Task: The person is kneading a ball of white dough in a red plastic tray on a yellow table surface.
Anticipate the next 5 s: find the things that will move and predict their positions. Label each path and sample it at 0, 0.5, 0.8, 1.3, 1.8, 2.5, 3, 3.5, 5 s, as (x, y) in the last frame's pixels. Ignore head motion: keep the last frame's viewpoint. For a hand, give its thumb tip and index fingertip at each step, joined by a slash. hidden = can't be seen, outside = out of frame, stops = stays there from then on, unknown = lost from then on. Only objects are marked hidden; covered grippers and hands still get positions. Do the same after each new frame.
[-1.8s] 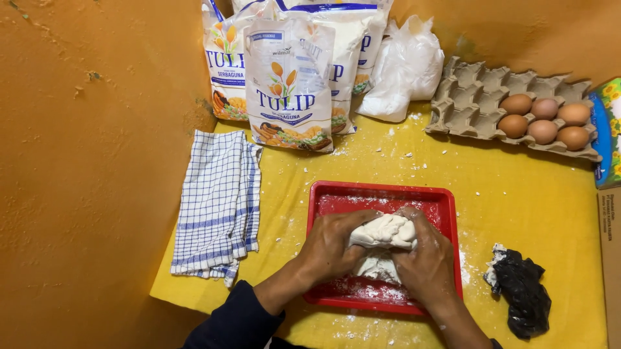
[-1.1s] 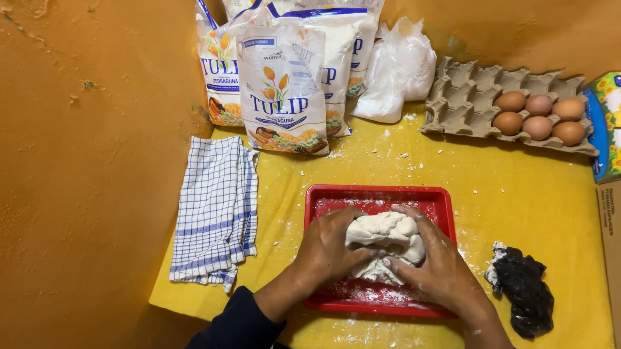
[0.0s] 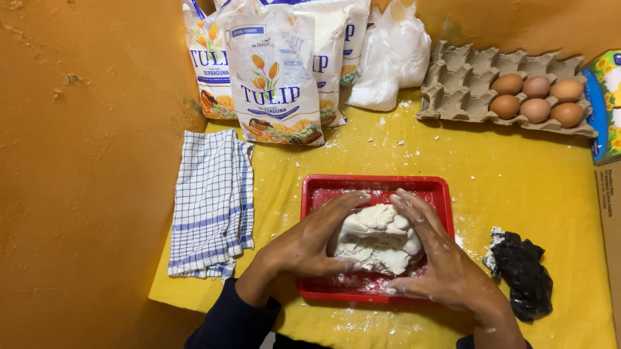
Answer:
white dough: (377, 238) (374, 231) (372, 226) (369, 231) (370, 225) (373, 227) (375, 225) (372, 228) (371, 233)
left hand: (358, 266)/(368, 200) (343, 265)/(365, 208) (354, 251)/(365, 214) (359, 262)/(374, 210) (359, 231)/(359, 200) (357, 262)/(376, 223) (362, 245)/(374, 218) (347, 264)/(370, 204) (357, 235)/(354, 209)
right hand: (386, 288)/(389, 198) (384, 271)/(386, 203) (391, 241)/(392, 213) (370, 270)/(374, 204) (379, 236)/(372, 214) (390, 268)/(380, 208) (394, 242)/(394, 210) (383, 272)/(391, 200) (370, 241)/(386, 202)

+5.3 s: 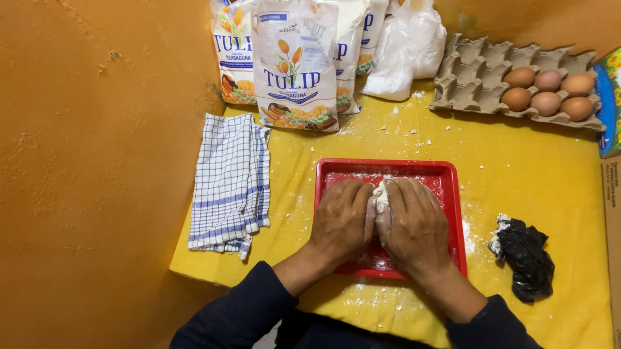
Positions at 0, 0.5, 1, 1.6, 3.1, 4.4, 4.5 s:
white dough: (380, 208) (379, 202) (381, 204) (384, 205) (389, 227) (382, 224) (383, 225)
left hand: (374, 204)/(372, 191) (378, 172)/(363, 184) (380, 175)/(366, 186) (382, 192)/(378, 178) (385, 205)/(380, 200) (389, 205)/(366, 211) (389, 213)/(366, 213)
right hand: (381, 205)/(388, 185) (390, 175)/(394, 187) (392, 174)/(395, 190) (387, 194)/(389, 180) (401, 221)/(398, 194) (371, 257)/(386, 212) (371, 259)/(387, 215)

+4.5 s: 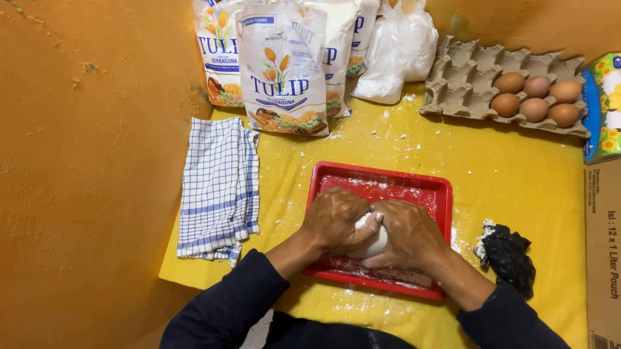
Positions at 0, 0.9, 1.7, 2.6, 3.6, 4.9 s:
white dough: (372, 234) (379, 239) (376, 231) (377, 225) (377, 240) (398, 237)
left hand: (378, 224)/(355, 222) (374, 228)/(367, 207) (370, 203)/(351, 215) (342, 186)/(349, 209) (367, 222)/(355, 218) (369, 265)/(360, 235)
right hand: (361, 266)/(377, 222) (397, 223)/(394, 207) (390, 203)/(399, 225) (334, 242)/(367, 226) (376, 262)/(388, 216) (442, 266)/(442, 235)

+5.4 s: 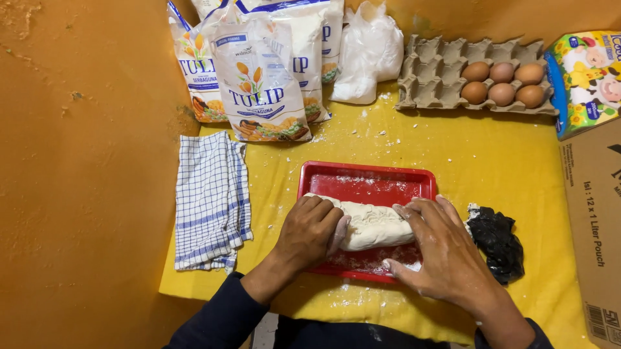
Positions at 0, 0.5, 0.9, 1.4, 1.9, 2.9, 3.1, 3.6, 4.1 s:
white dough: (365, 225) (358, 230) (358, 226) (351, 224) (358, 221) (363, 218) (364, 218) (364, 224) (361, 217)
left hand: (345, 218)/(334, 223) (345, 222)/(342, 217) (354, 197)/(341, 209) (320, 184)/(329, 186) (339, 188)/(325, 201) (363, 219)/(362, 207) (365, 215)/(362, 211) (344, 213)/(349, 184) (362, 246)/(349, 194)
right hand: (386, 264)/(398, 210) (348, 222)/(360, 209) (361, 200)/(372, 213) (356, 209)/(363, 200) (325, 204)/(347, 215) (369, 209)/(372, 203) (371, 207)/(377, 213) (414, 200)/(396, 191) (371, 232)/(386, 195)

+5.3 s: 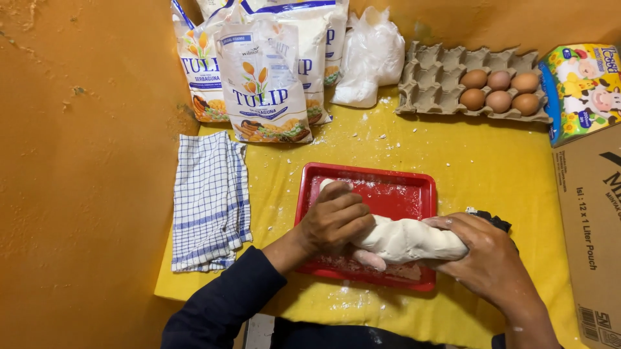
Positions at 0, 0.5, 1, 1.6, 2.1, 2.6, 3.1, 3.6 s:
white dough: (390, 235) (392, 243) (374, 218) (374, 213) (378, 223) (375, 233) (364, 211) (364, 206)
left hand: (379, 262)/(367, 223) (364, 268)/(372, 211) (360, 237)/(355, 233) (368, 207)/(349, 187) (366, 192)/(377, 205) (372, 216)/(379, 204) (350, 204)/(364, 180) (353, 208)/(364, 182)
right hand: (425, 262)/(427, 226) (460, 292)/(419, 262) (375, 224)/(390, 200) (375, 183)/(395, 179) (380, 200)/(374, 188) (383, 223)/(385, 194) (366, 219)/(374, 181) (364, 214)/(367, 179)

